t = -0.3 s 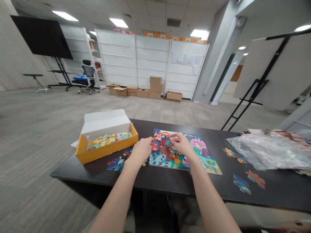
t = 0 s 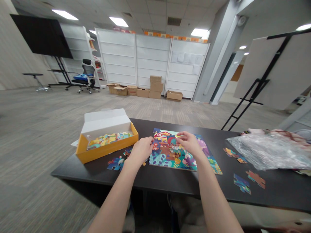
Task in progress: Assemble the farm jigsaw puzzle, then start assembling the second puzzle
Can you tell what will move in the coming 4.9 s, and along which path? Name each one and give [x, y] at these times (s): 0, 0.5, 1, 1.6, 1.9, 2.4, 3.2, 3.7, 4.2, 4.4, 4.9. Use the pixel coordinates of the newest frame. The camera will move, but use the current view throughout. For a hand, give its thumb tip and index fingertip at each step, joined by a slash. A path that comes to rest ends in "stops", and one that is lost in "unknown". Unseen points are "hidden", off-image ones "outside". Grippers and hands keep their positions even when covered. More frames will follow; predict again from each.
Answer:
red and teal puzzle piece: [172, 140] [183, 138] [181, 136] [157, 134] [161, 135] [161, 136] [166, 140] [168, 154] [169, 160] stops
left hand: [152, 144]/[154, 143] [164, 142]/[167, 141] [178, 139]/[179, 138] [158, 134]/[155, 133] [163, 138]/[158, 135] [159, 140]/[157, 137] [162, 143]/[162, 140] [152, 144]/[154, 145] [152, 145]/[154, 147] [154, 145]/[154, 145] [155, 148]/[153, 144]
right hand: [177, 139]/[177, 137] [188, 139]/[188, 137] [203, 135]/[203, 133] [206, 137]/[206, 136] [194, 138]/[193, 138] [189, 142]/[188, 141] [173, 141]/[173, 137] [170, 148]/[168, 150] [170, 154]/[167, 155] stops

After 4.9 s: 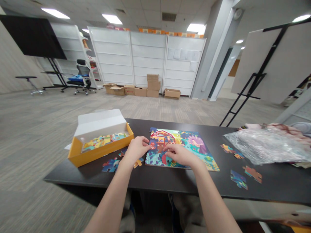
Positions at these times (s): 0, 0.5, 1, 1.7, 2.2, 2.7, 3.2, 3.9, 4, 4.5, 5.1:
red and teal puzzle piece: [166, 159] [166, 159] [165, 161] [164, 169] [164, 169] [164, 169] [164, 169] [164, 169] [164, 169] [168, 151] [162, 144]
purple puzzle piece with red figure: [153, 146] [153, 146] [153, 146] [152, 147] [152, 146] [152, 147] [152, 145] [152, 146] [152, 145] [145, 134] [158, 135]
left hand: [151, 147]/[149, 144] [153, 146]/[151, 142] [151, 146]/[151, 142] [153, 143]/[153, 145] [152, 143]/[153, 144] [152, 144]/[153, 144] [156, 148]/[153, 146] [155, 147]/[155, 146] [155, 146]/[155, 145] [153, 138]/[148, 133] [165, 137]/[157, 134]
right hand: [166, 153]/[163, 154] [166, 153]/[162, 153] [166, 155]/[155, 155] [165, 161]/[152, 161] [165, 162]/[153, 161] [166, 163]/[153, 160] [166, 163]/[153, 161] [166, 163]/[153, 161] [165, 162]/[153, 161] [169, 146]/[166, 152] [164, 146]/[171, 152]

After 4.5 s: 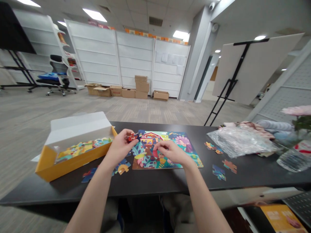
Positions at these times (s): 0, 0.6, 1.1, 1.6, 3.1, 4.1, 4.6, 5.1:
red and teal puzzle piece: [155, 153] [150, 146] [151, 148] [149, 147] [158, 147] [157, 151] [156, 150] [141, 151]
purple puzzle piece with red figure: [132, 137] [144, 138] [136, 138] hidden [125, 151] stops
left hand: [140, 141]/[135, 137] [151, 139]/[144, 137] [143, 139]/[136, 137] unknown
right hand: [156, 148]/[153, 154] [151, 148]/[158, 154] [150, 146]/[153, 152] [149, 146]/[151, 152] [161, 145]/[161, 143] [159, 147]/[162, 145] [159, 147]/[162, 145] [144, 149]/[144, 145]

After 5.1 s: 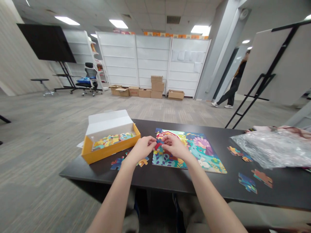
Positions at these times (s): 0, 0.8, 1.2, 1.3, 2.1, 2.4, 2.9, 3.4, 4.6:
red and teal puzzle piece: [159, 148] [169, 146] [164, 147] [160, 148] [163, 154] [160, 152] stops
purple puzzle piece with red figure: [146, 146] [146, 146] [146, 146] [146, 146] [146, 146] [146, 146] [147, 145] [147, 145] [158, 142]
dark blue corner puzzle piece: [159, 131] [159, 131] [157, 136] [153, 134] [159, 172] stops
left hand: [156, 144]/[157, 143] [158, 144]/[160, 137] [155, 139]/[158, 134] [151, 135]/[154, 130] [158, 168]/[160, 164] [158, 156]/[159, 155] [158, 149]/[161, 150] [148, 150]/[147, 143] [152, 142]/[158, 140]
right hand: [162, 146]/[163, 142] [172, 143]/[170, 140] [167, 145]/[165, 142] [164, 146]/[162, 143] [164, 148]/[162, 146] [172, 146]/[170, 144] [169, 152]/[166, 152] stops

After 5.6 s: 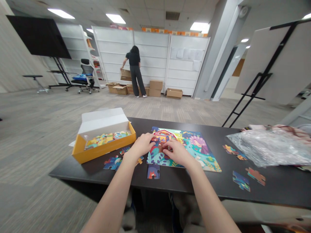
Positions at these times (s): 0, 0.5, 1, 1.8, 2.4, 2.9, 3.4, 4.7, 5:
dark blue corner puzzle piece: [154, 172] [154, 172] [155, 172] [156, 170] [156, 141] [156, 133] stops
left hand: [154, 143]/[156, 138] [152, 141]/[154, 138] [152, 179]/[152, 164] [153, 166]/[154, 164] [154, 145]/[154, 143] [154, 146]/[152, 141] [160, 145]/[158, 138] [160, 145]/[158, 138] [154, 141]/[154, 137]
right hand: [165, 151]/[163, 150] [165, 151]/[163, 150] [165, 151]/[163, 151] [165, 150]/[163, 151] [166, 140]/[165, 136] [158, 133]/[158, 131] [158, 128]/[158, 129] [158, 131]/[156, 129] [156, 123]/[156, 121]

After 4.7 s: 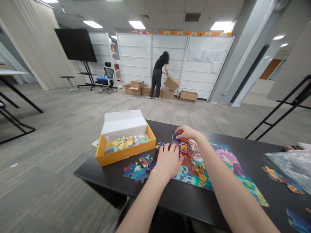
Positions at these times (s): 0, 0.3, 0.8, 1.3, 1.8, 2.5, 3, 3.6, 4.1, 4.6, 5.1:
navy patterned puzzle piece: [146, 160] [146, 160] [148, 160] [148, 157] [164, 151] [161, 151] [159, 152] [158, 156] [158, 156] [160, 156] hidden
orange and yellow puzzle piece: [274, 174] [274, 174] [274, 174] [274, 174] [274, 174] [274, 174] [274, 174] [269, 171] [256, 168] [255, 167] [249, 163]
left hand: [183, 156]/[179, 147] [177, 151]/[176, 145] [149, 162]/[147, 155] [147, 163]/[146, 154] [161, 159]/[162, 148] [162, 145]/[156, 143] [165, 153]/[157, 152] [161, 158]/[155, 157] [163, 159]/[156, 156] [165, 156]/[159, 154] [176, 155]/[171, 154]
right hand: [177, 138]/[175, 135] [177, 129]/[176, 127] [201, 140]/[199, 141] [205, 147]/[203, 149] [197, 151]/[196, 155] [211, 152]/[208, 154] [232, 157]/[231, 157] [268, 174]/[269, 172] [253, 171]/[255, 164] [251, 166]/[252, 161] [250, 157]/[249, 157]

